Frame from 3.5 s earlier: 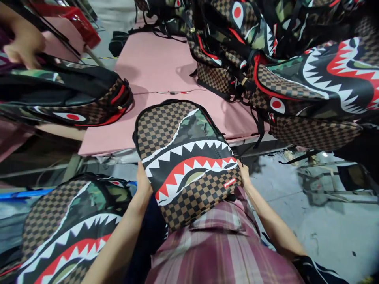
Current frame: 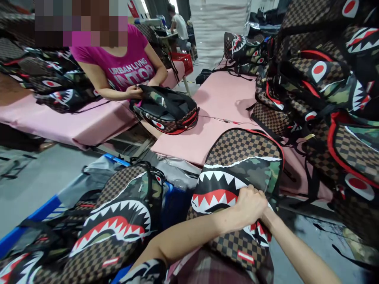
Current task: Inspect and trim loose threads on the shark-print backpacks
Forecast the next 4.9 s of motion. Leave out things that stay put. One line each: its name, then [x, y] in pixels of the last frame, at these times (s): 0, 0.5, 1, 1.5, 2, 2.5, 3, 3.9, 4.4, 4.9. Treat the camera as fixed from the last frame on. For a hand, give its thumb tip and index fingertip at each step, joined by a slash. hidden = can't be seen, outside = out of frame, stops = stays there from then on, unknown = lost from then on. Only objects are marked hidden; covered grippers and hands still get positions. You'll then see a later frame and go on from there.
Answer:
checkered camo shark-print backpack: [237, 193] [238, 188] [239, 183] [233, 187] [238, 186] [239, 188] [259, 205] [247, 215] [254, 238] [248, 227]

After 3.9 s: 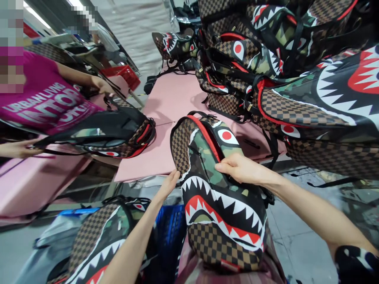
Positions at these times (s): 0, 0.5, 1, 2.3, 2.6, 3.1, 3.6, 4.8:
checkered camo shark-print backpack: [219, 193] [211, 207] [212, 201] [198, 190] [190, 193] [190, 196] [192, 196] [199, 193]
small black thread snips: [253, 144] [253, 144] [253, 144] [251, 142] [256, 145] [241, 156] [218, 184] [232, 176]
right hand: [214, 166]/[232, 172] [172, 180]/[186, 186] [207, 165]/[222, 167] [251, 147]/[251, 143] [253, 145]/[256, 148] [237, 168]/[236, 163] [211, 171]/[204, 172] [225, 180]/[224, 173]

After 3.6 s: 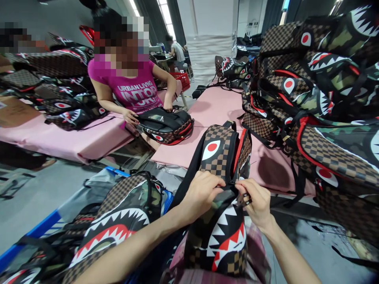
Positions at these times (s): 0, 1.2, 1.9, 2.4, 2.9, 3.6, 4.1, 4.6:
checkered camo shark-print backpack: [220, 199] [224, 199] [226, 200] [226, 200] [230, 202] [219, 197] [228, 198] [232, 196]
small black thread snips: [246, 199] [261, 197] [254, 205] [248, 201] [272, 190] [244, 147] hidden hidden
left hand: [221, 186]/[223, 187] [223, 189]/[226, 188] [221, 185]/[221, 189] [222, 185]/[222, 192] [217, 184]/[209, 204] [189, 180]/[184, 182] [198, 192]/[202, 194] [218, 176]/[216, 179]
right hand: [242, 185]/[235, 183] [249, 197]/[249, 191] [243, 204]/[241, 200] [239, 204]/[240, 197] [258, 190]/[256, 187] [237, 148]/[235, 148] [265, 210]/[265, 218] [262, 217]/[254, 223]

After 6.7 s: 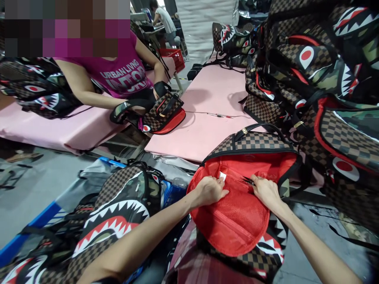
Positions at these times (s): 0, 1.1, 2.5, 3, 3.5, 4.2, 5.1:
checkered camo shark-print backpack: [243, 201] [239, 191] [220, 217] [242, 201] [236, 191] [237, 193] [229, 224]
small black thread snips: [249, 181] [296, 193] [274, 223] [305, 204] [286, 201] [290, 201] [307, 155]
left hand: [227, 192]/[223, 181] [224, 161]/[226, 161] [239, 141]/[238, 142] [213, 151]/[212, 156] unknown
right hand: [255, 185]/[251, 181] [286, 191]/[284, 188] [260, 215]/[262, 226] [293, 200]/[292, 200] [279, 199]/[278, 200] [283, 195]/[281, 198] [290, 151]/[292, 162]

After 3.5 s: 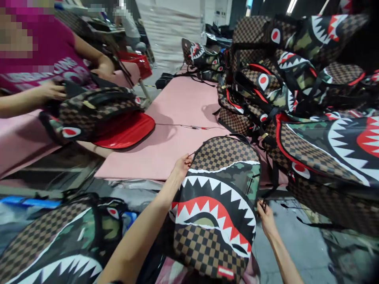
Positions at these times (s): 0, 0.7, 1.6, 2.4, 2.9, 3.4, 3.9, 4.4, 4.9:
checkered camo shark-print backpack: [218, 207] [219, 209] [215, 255] [227, 250] [225, 255] [262, 164] [247, 141] [242, 140] [250, 145]
small black thread snips: [264, 206] [266, 204] [275, 166] [258, 258] [263, 277] [285, 276] [236, 237] [229, 246] [229, 247]
right hand: [257, 205]/[257, 206] [260, 200]/[259, 203] [262, 164]/[264, 173] [246, 255]/[248, 261] [244, 276]/[242, 268] [275, 254]/[259, 253] [234, 219]/[233, 227] [228, 224]/[227, 226] [229, 226]/[224, 225]

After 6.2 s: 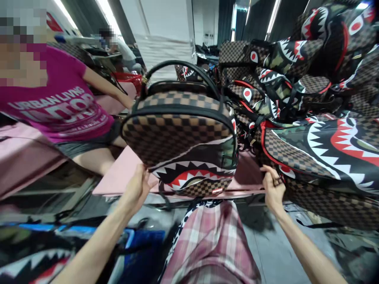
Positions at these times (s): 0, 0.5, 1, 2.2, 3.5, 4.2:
checkered camo shark-print backpack: [185, 142] [181, 149] [174, 151] [192, 158] [194, 152] [199, 148]
small black thread snips: [277, 181] [240, 188] hidden hidden [197, 236] hidden
right hand: [259, 180]/[251, 172] [234, 184]/[231, 178] [208, 203]/[203, 203] [208, 204]/[201, 200] [204, 218]/[202, 223] [210, 187]/[207, 184]

